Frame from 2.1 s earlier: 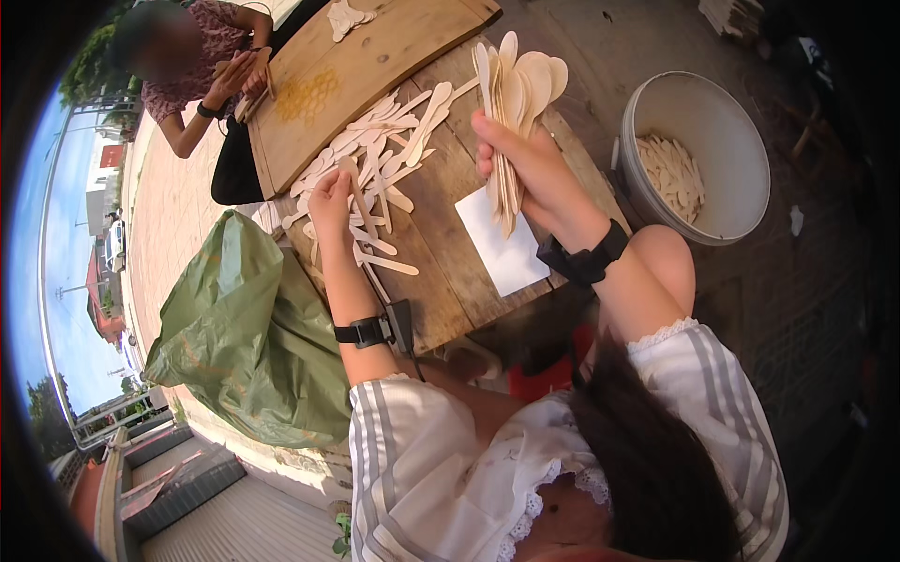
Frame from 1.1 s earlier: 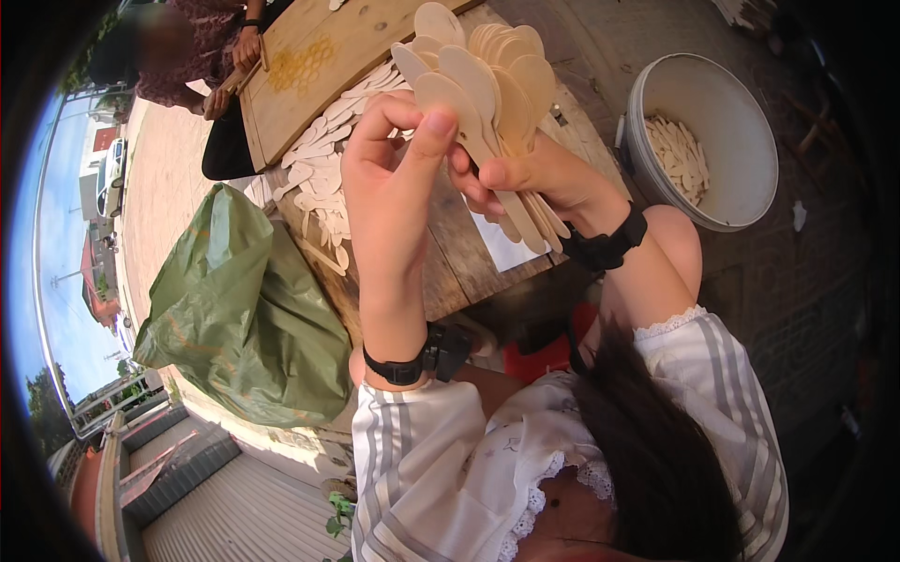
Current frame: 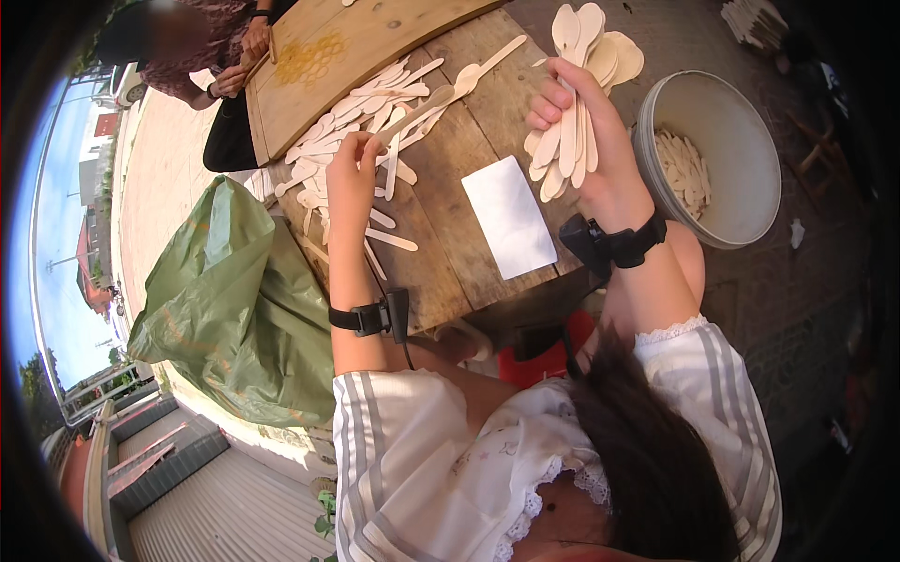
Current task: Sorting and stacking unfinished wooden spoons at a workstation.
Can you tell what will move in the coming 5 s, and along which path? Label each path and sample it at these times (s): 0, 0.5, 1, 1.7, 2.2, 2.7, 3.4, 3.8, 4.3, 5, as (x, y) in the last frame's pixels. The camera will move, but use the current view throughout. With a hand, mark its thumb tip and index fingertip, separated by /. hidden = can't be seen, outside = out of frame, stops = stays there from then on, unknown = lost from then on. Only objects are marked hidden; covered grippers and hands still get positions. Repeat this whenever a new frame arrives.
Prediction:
bundle of wooden spoons: (579, 98) (452, 196) (442, 225) (460, 204) (463, 172) (444, 233) (454, 250) (354, 257) (373, 251) (364, 254)
wooden spoon: (415, 115) (436, 228) (401, 260) (404, 200) hidden hidden hidden hidden hidden hidden
wooden spoon: (498, 58) (498, 58) (498, 58) (498, 58) (498, 58) (498, 58) (498, 58) (498, 58) (512, 70) (500, 81)
left hand: (378, 141)/(379, 144) (409, 213)/(391, 219) (386, 232)/(358, 241) (387, 262)/(409, 267) (466, 234)/(483, 234) (494, 279)/(471, 232) (491, 254)/(477, 232) (416, 261)/(409, 256) stops
right hand: (566, 65)/(556, 81) (448, 250)/(434, 202) (431, 268)/(420, 241) (440, 224)/(431, 197) (436, 220)/(432, 196) (431, 297)/(413, 245) (450, 279)/(435, 249) (505, 126)/(480, 90) (525, 63)/(522, 56) (515, 90)/(521, 85)

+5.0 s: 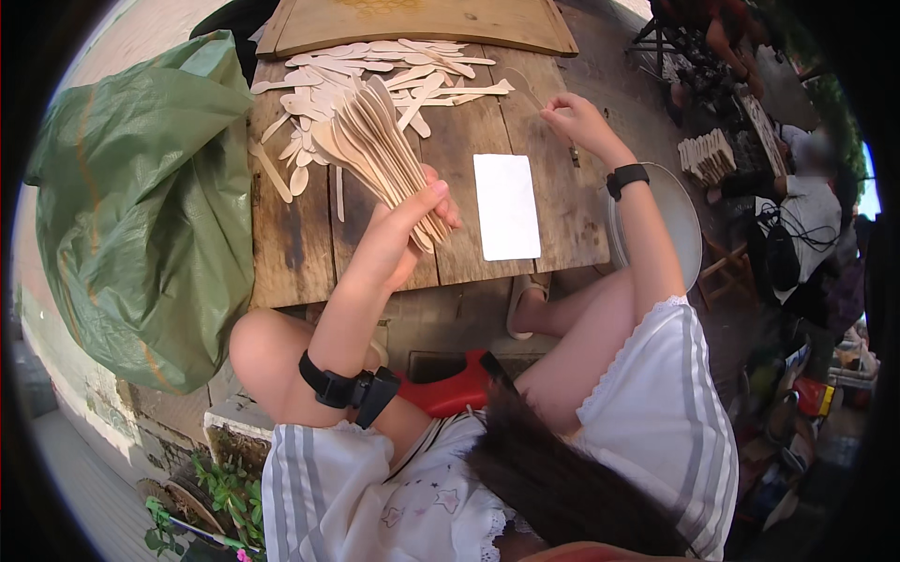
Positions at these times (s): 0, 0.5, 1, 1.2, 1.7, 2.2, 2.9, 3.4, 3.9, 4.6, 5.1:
bundle of wooden spoons: (380, 157) (376, 156) (379, 157) (352, 161) (328, 158) (337, 147) (284, 149) (242, 167) (353, 153) (419, 140) (447, 113)
wooden spoon: (534, 101) (504, 126) (411, 145) (401, 177) (389, 174) (399, 195) (353, 191) (320, 201) hidden hidden hidden
wooden spoon: (475, 91) (475, 91) (475, 91) (475, 91) (475, 91) (475, 91) (475, 91) (487, 105) (484, 120) (408, 170) (416, 132)
left hand: (440, 185)/(434, 185) (457, 197)/(460, 165) (437, 178)/(444, 171) (404, 169)/(416, 180) (371, 151)/(378, 129) (396, 168)/(407, 143) (339, 161)/(349, 139) (297, 169)/(308, 145) (393, 189)/(390, 180) (412, 202)/(392, 190) (442, 190)/(405, 134)
right hand: (543, 114)/(547, 113) (507, 170)/(525, 172) (444, 201)/(459, 185) (425, 229)/(439, 201) (471, 123)/(481, 116) (512, 99)/(514, 85) (499, 93)/(493, 75) (469, 101)/(473, 92) (485, 117)/(480, 120) (395, 161)/(441, 136) (413, 117)/(412, 108)

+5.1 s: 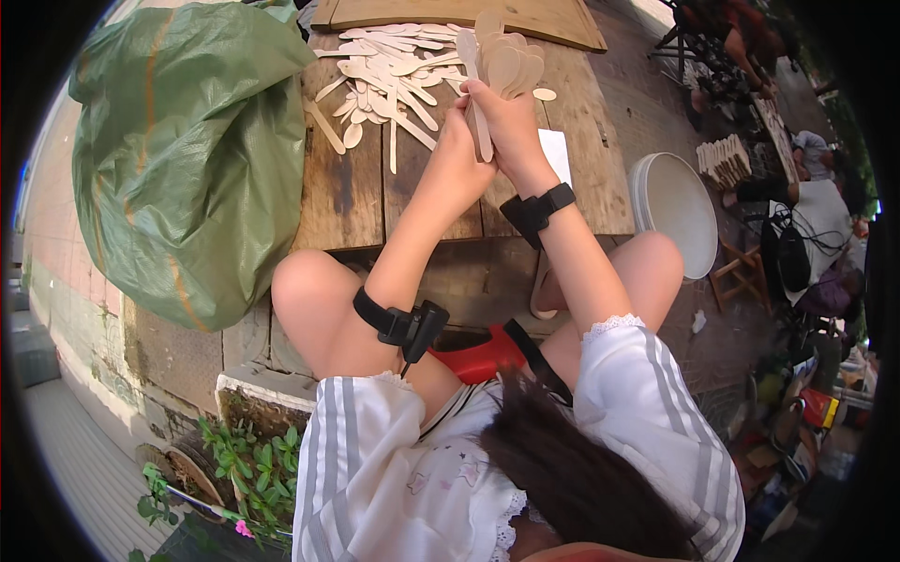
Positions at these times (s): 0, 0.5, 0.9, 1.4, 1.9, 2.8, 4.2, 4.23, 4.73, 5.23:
bundle of wooden spoons: (503, 81) (523, 107) (523, 113) (544, 113) (603, 92) (572, 107) (564, 104) (567, 104) (574, 106) (578, 107)
wooden spoon: hidden hidden hidden hidden (420, 66) (568, 114) hidden hidden hidden hidden
left hand: (495, 148)/(464, 97) (500, 102)/(500, 86) (493, 113)/(495, 108) (489, 109)/(480, 101) (393, 89)/(377, 76) (468, 62)/(465, 51) (404, 37)/(385, 46) (390, 45)/(365, 58) (383, 72)/(355, 79) (370, 79)/(354, 84)
right hand: (475, 81)/(473, 75) (499, 120)/(507, 99) (492, 129)/(496, 104) (524, 116)/(521, 99) (593, 81)/(578, 78) (557, 105)/(535, 103) (552, 98)/(532, 95) (552, 95)/(532, 94) (563, 89)/(543, 96) (569, 88)/(549, 92)

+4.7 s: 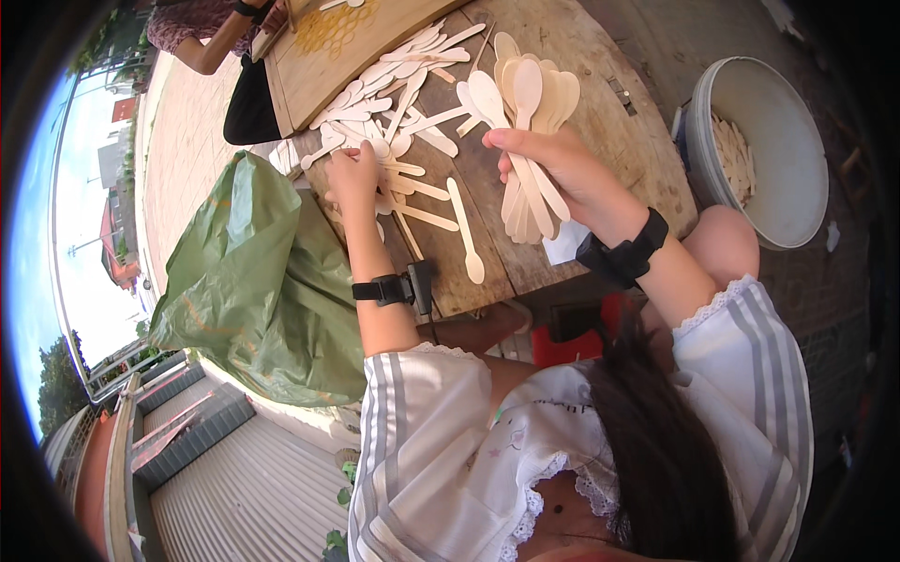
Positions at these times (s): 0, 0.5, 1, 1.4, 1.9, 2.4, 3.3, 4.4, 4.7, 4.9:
bundle of wooden spoons: (529, 133) (534, 131) (518, 149) (557, 105) (574, 105) (576, 104) (584, 98) (513, 163) (518, 149) (522, 138)
wooden spoon: (374, 143) (367, 138) (449, 230) (492, 105) stops
wooden spoon: hidden hidden hidden hidden hidden (374, 144) (405, 136) (487, 165) (496, 151) (499, 137)
left hand: (367, 145)/(354, 159) (358, 167)/(352, 176) (398, 221)/(395, 198) (430, 140)/(408, 126) (355, 152)/(355, 137) (376, 163)/(359, 164) (376, 172)/(380, 173) (356, 151)/(347, 165) (360, 162)/(357, 171) (344, 179)/(342, 182)
right hand: (494, 134)/(487, 142) (501, 126)/(490, 133) (494, 180)/(481, 155) (530, 96)/(525, 94) (547, 82)/(545, 87) (551, 79)/(544, 85) (553, 74)/(549, 83) (487, 188)/(479, 157) (489, 169)/(487, 147) (490, 150)/(494, 134)

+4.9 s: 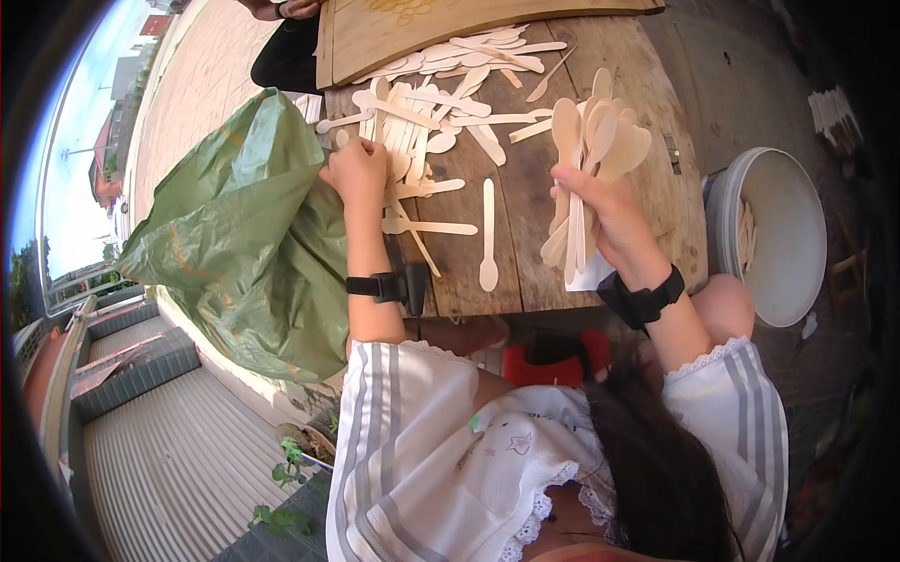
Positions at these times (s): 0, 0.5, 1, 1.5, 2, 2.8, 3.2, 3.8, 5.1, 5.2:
bundle of wooden spoons: (591, 166) (587, 168) (595, 154) (679, 156) (679, 150) (647, 147) (638, 145) (615, 166) (571, 180) (573, 179)
wooden spoon: (380, 115) (547, 144) (567, 142) hidden hidden hidden hidden hidden hidden hidden
wooden spoon: hidden (522, 145) (522, 145) (559, 159) (533, 126) hidden hidden hidden hidden hidden
wooden spoon: hidden hidden hidden hidden hidden hidden (389, 123) (475, 125) (545, 166) (547, 165)
left hand: (375, 148)/(371, 151) (532, 198)/(528, 210) (579, 217)/(571, 214) (539, 162)/(543, 147) (554, 148)/(543, 152) (444, 114)/(438, 116) (399, 144)/(381, 149) (449, 154)/(462, 157) (392, 152)/(376, 148) (395, 153)/(380, 150)
right hand: (561, 167)/(562, 152) (560, 167)/(556, 150) (565, 171)/(559, 140) (680, 126)/(665, 122) (646, 155)/(639, 128) (616, 136)/(608, 130) (618, 128)/(613, 126) (599, 148)/(591, 145) (553, 195)/(533, 156) (555, 194)/(535, 155)

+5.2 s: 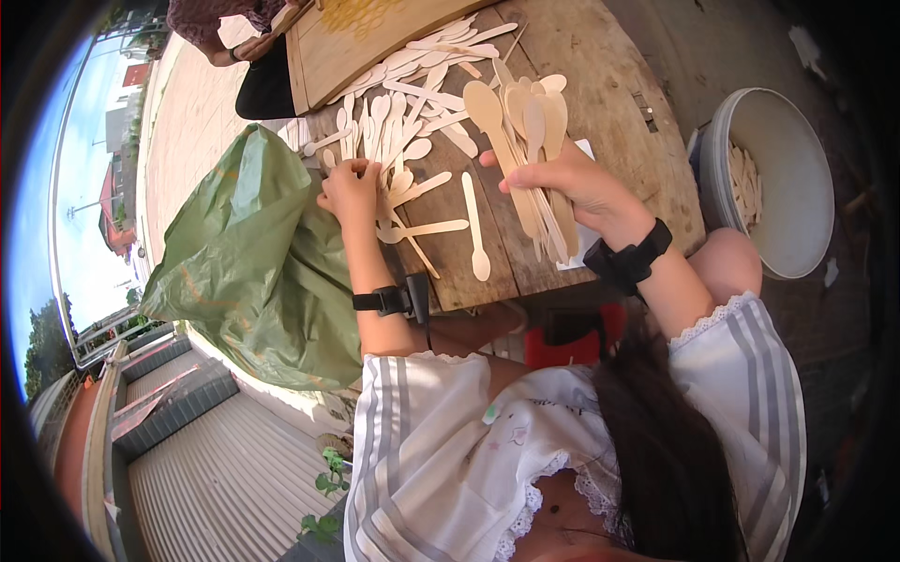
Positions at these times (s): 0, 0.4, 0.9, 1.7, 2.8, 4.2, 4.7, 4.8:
wooden spoon: hidden (384, 152) (382, 130) (502, 138) (519, 131) (513, 131) (509, 132) hidden
wooden spoon: hidden hidden hidden hidden (370, 129) (327, 126) hidden hidden
left hand: (375, 163)/(361, 162) (381, 165)/(377, 170) (383, 171)/(378, 175) (417, 168)/(416, 169) (383, 151)/(379, 164) (345, 148)/(354, 158) (404, 144)/(387, 153) (401, 145)/(387, 153)
right hand: (513, 177)/(491, 141) (515, 170)/(496, 136) (509, 165)/(493, 129) (507, 175)/(501, 139) (516, 161)/(509, 131) stops

